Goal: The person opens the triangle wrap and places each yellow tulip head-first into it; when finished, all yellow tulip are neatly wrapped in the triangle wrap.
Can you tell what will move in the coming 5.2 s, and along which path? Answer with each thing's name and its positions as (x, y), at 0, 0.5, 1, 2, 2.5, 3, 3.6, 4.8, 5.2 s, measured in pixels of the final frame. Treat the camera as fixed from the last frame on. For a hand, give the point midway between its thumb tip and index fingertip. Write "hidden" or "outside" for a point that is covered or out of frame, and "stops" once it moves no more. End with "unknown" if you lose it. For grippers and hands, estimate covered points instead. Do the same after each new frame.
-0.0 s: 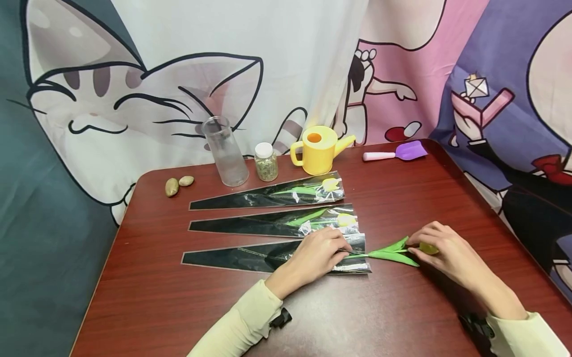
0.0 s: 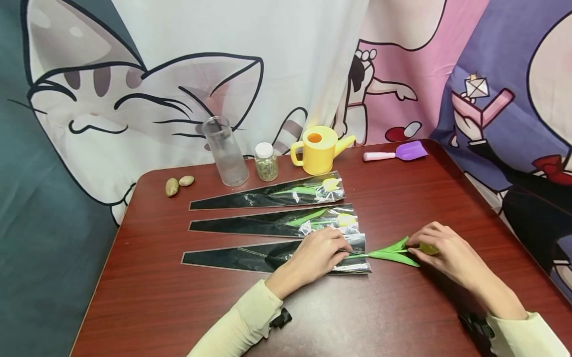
yellow tulip with green stem and leaves: (393, 252) (392, 252) (383, 255) (356, 253) stops
right hand: (411, 252) (407, 256) (398, 259) (363, 254) (362, 254) (370, 251) (395, 244) (395, 255) (394, 256)

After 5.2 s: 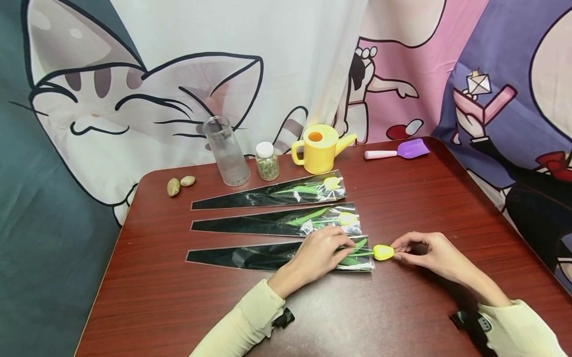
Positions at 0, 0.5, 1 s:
right hand: (396, 254) (381, 254) (372, 255)

